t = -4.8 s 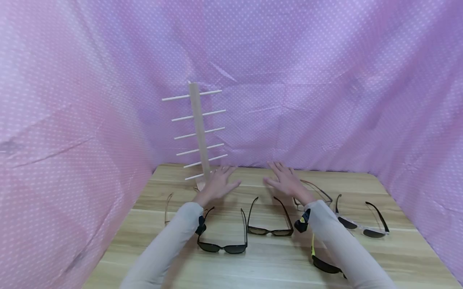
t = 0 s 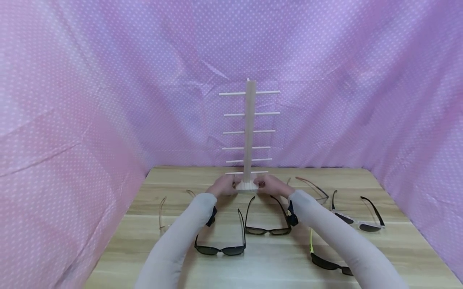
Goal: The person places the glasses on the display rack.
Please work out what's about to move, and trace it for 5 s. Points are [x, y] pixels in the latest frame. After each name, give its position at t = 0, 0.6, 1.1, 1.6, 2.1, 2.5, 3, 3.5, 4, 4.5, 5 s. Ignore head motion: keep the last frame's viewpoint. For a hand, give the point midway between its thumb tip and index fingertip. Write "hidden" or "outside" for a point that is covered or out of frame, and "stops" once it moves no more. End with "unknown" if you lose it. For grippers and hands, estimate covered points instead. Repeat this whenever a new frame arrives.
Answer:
black sunglasses: [220, 249] [220, 249] [220, 249] [220, 249] [221, 243] [221, 236] [223, 219] [233, 206] [244, 196] [247, 190] [249, 184]
left hand: [238, 189] [222, 195] [202, 225] [198, 246] [198, 246] [199, 238] [201, 221] [211, 206] [223, 196] [227, 189] [230, 183]
right hand: [255, 190] [248, 193] [237, 222] [240, 245] [239, 243] [239, 238] [242, 220] [253, 205] [264, 194] [266, 187] [267, 182]

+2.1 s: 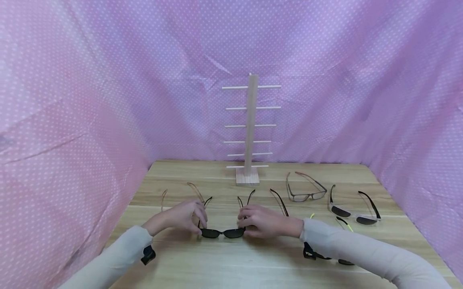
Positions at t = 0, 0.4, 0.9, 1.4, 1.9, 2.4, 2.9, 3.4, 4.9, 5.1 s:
black sunglasses: [222, 233] [222, 226] [224, 210] [234, 198] [245, 188] [247, 182] [250, 177] [251, 174] [247, 170] [248, 170]
left hand: [200, 235] [201, 227] [203, 211] [213, 196] [224, 187] [228, 180] [231, 175] [233, 171] [231, 166] [231, 166]
right hand: [239, 232] [239, 227] [243, 210] [253, 197] [264, 186] [266, 179] [267, 175] [267, 170] [262, 167] [262, 168]

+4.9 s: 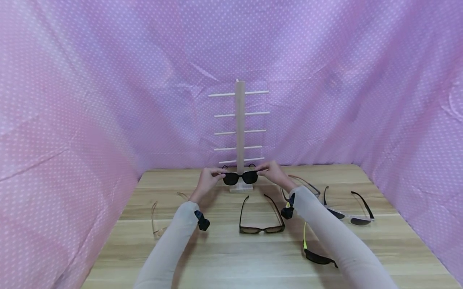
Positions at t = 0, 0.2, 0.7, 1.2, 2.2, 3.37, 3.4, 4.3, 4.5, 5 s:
left hand: [223, 174] [223, 174] [225, 174] [225, 174] [222, 173] [235, 206] [236, 207] [241, 227] stops
right hand: [255, 174] [255, 174] [256, 173] [256, 172] [259, 172] [278, 203] [278, 204] [277, 222] [278, 221] [281, 227]

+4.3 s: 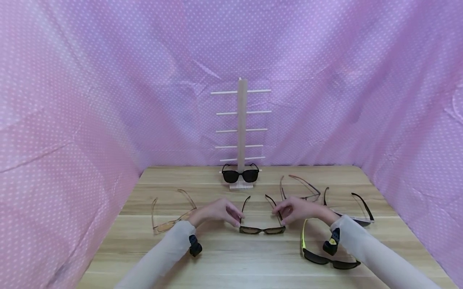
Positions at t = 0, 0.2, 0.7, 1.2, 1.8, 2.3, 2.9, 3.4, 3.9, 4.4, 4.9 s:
brown tortoiseshell sunglasses: [262, 230] [262, 230] [262, 228] [261, 224] [263, 221] [263, 212] [254, 196] [247, 185] [244, 176] [244, 167] [242, 163]
left hand: [240, 225] [241, 227] [242, 227] [241, 226] [241, 227] [240, 217] [231, 201] [224, 185] [224, 175] [224, 167] [222, 161]
right hand: [277, 221] [277, 220] [280, 226] [279, 224] [282, 219] [282, 207] [273, 191] [265, 183] [262, 173] [261, 163] [259, 160]

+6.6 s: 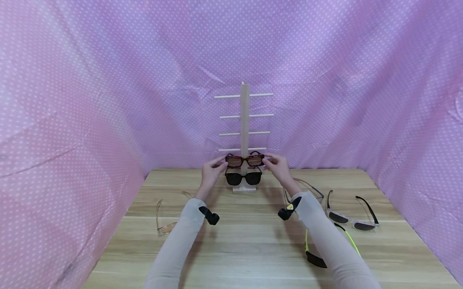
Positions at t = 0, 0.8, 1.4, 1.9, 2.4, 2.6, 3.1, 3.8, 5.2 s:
left hand: [224, 160] [224, 161] [224, 161] [224, 161] [232, 163] [249, 171] [283, 206] [306, 242] [300, 251]
right hand: [262, 157] [262, 158] [262, 157] [262, 158] [269, 165] [276, 171] [301, 191] [321, 218] [343, 255]

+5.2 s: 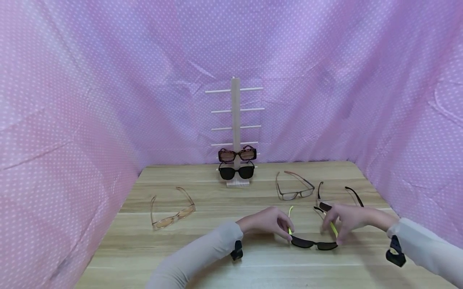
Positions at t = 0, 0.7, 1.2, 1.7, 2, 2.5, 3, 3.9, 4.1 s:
sunglasses with neon yellow arms: [315, 243] [305, 232] [296, 224] [286, 221] [283, 219] [280, 217] [274, 197] [259, 165] [257, 160]
left hand: [292, 239] [284, 231] [276, 224] [264, 220] [260, 218] [257, 216] [250, 197] [235, 164] [230, 159]
right hand: [331, 240] [327, 234] [318, 225] [306, 221] [303, 220] [301, 218] [293, 198] [279, 163] [277, 156]

